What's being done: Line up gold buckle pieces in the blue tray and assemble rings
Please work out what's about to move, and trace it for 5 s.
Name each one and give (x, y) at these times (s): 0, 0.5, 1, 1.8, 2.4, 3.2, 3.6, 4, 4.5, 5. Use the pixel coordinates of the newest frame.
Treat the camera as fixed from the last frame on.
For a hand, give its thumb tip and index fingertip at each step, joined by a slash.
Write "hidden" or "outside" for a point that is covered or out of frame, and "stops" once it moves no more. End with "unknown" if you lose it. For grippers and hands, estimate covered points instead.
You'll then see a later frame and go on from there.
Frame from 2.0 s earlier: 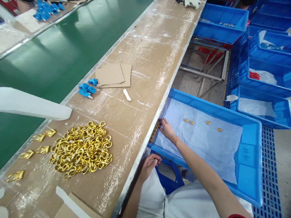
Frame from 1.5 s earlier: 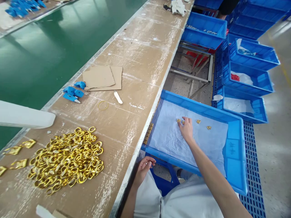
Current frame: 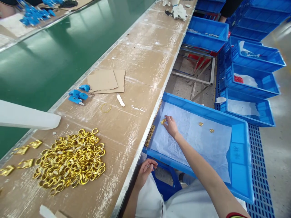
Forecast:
gold buckle piece: (162, 122) (156, 123) (156, 122) (156, 122) hidden hidden hidden hidden hidden hidden
gold buckle piece: (164, 121) (158, 121) (158, 120) (158, 120) hidden hidden hidden hidden hidden hidden
gold buckle piece: (201, 124) (201, 124) (201, 124) (201, 124) (201, 124) (201, 124) (201, 124) (201, 124) (185, 129) (187, 131)
gold buckle piece: (212, 130) (212, 130) (212, 130) (212, 130) (214, 131) (203, 124) (193, 125) (186, 124) (186, 125) (189, 129)
right hand: (164, 124)/(162, 117) (159, 125)/(155, 117) (158, 125)/(154, 118) (158, 125)/(155, 118) (209, 132)/(212, 128) (199, 125)/(199, 121) (190, 126)/(190, 124) (185, 124)/(180, 124) (184, 126)/(182, 125) (185, 128)/(184, 129)

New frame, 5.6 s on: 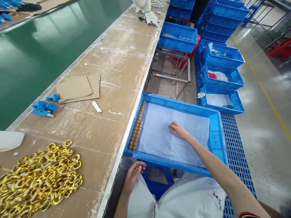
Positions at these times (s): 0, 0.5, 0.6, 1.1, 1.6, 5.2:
gold buckle piece: (172, 130) (148, 118) (145, 118) (144, 119) (144, 118) hidden
gold buckle piece: (171, 128) (145, 115) (142, 115) (141, 115) (141, 115) hidden
left hand: (141, 166)/(144, 164) (139, 164)/(143, 164) (138, 164)/(143, 164) (139, 164)/(144, 164) (140, 164)/(144, 165) outside
right hand: (172, 132)/(167, 127) (147, 120)/(145, 115) (146, 120)/(143, 115) (145, 120)/(142, 115) (143, 118)/(142, 115) unknown

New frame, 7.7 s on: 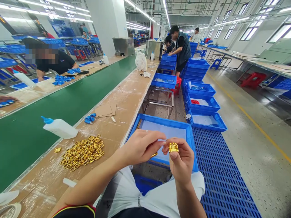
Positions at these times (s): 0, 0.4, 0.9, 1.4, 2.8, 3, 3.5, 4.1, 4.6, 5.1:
gold buckle piece: (173, 147) (172, 158) (179, 161) (182, 160) (158, 185) (160, 153) (164, 146) stops
gold buckle piece: (154, 155) (157, 151) (166, 161) (167, 158) (153, 162) (151, 146) (153, 139) stops
gold buckle piece with ring: hidden hidden hidden hidden hidden hidden hidden (154, 142) (156, 147) (160, 152)
left hand: (164, 142)/(166, 144) (161, 135)/(165, 136) (168, 146)/(174, 144) (167, 149)/(167, 153) (153, 171)/(156, 156) (152, 143)/(152, 147) (156, 138)/(153, 139) (148, 129)/(154, 137) (148, 129)/(157, 138) (144, 133)/(158, 140)
right hand: (171, 152)/(168, 144) (170, 161)/(168, 152) (181, 170)/(175, 157) (184, 169)/(177, 156) (159, 164)/(161, 158) (157, 148)/(157, 145) (161, 142)/(163, 144) (153, 144)/(152, 141) (158, 146)/(157, 144) (159, 152)/(161, 149)

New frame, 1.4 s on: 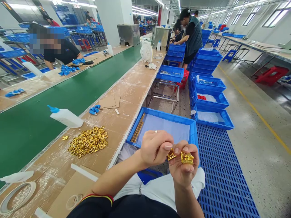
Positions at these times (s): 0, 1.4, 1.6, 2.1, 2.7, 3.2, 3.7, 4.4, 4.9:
gold buckle piece: (187, 159) (160, 180) (162, 147) (166, 141) stops
gold buckle piece: (171, 155) (156, 157) (154, 140) (156, 133) stops
gold buckle piece with ring: hidden hidden hidden hidden (156, 136) (159, 141) (162, 147) (158, 157) (164, 163)
gold buckle piece: hidden hidden hidden hidden hidden hidden (156, 143) (150, 144) (156, 152)
left hand: (172, 146)/(171, 150) (156, 167)/(159, 152) (155, 138)/(154, 141) (159, 132)/(156, 133) (151, 123)/(157, 132) (151, 123)/(161, 133) (147, 127)/(162, 135) (135, 141)/(161, 139) (136, 137)/(161, 142)
right hand: (190, 168)/(182, 153) (162, 159)/(163, 153) (160, 142)/(160, 139) (164, 136)/(165, 138) (156, 138)/(155, 135) (161, 141)/(160, 139) (162, 147)/(164, 144) (158, 155)/(153, 151) (162, 160)/(159, 159)

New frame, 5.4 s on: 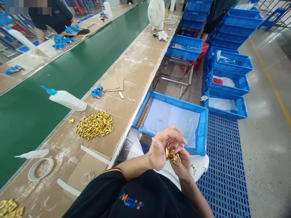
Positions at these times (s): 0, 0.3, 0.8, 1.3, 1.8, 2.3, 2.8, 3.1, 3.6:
gold buckle piece with ring: (176, 159) (178, 154) (176, 154) (182, 159) (192, 164) (190, 165) (189, 170) (190, 173) (191, 174)
gold buckle piece: (170, 152) (170, 151) (170, 150) (175, 155) (185, 164) (185, 168) (184, 172) (183, 174) (186, 179)
left hand: (150, 139)/(187, 150) (151, 134)/(184, 147) (150, 132)/(187, 144) unknown
right hand: (173, 157)/(170, 156) (172, 154)/(168, 151) (173, 154)/(169, 151) (177, 159)/(174, 159) (190, 166)/(179, 165) (188, 169)/(175, 161) (185, 170)/(175, 165) (191, 176)/(176, 169) (189, 174)/(177, 166)

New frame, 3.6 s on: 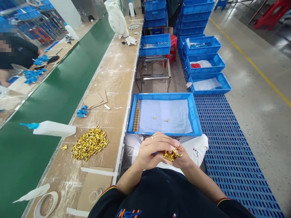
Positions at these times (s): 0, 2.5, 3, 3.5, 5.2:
gold buckle piece with ring: (177, 152) hidden hidden (167, 145) (173, 134)
gold buckle piece: (64, 147) hidden (89, 157) (118, 139) hidden
left hand: (172, 155)/(178, 151) (65, 144)/(63, 145) (71, 171)/(79, 174) (105, 145)/(112, 145) (140, 106)/(137, 106)

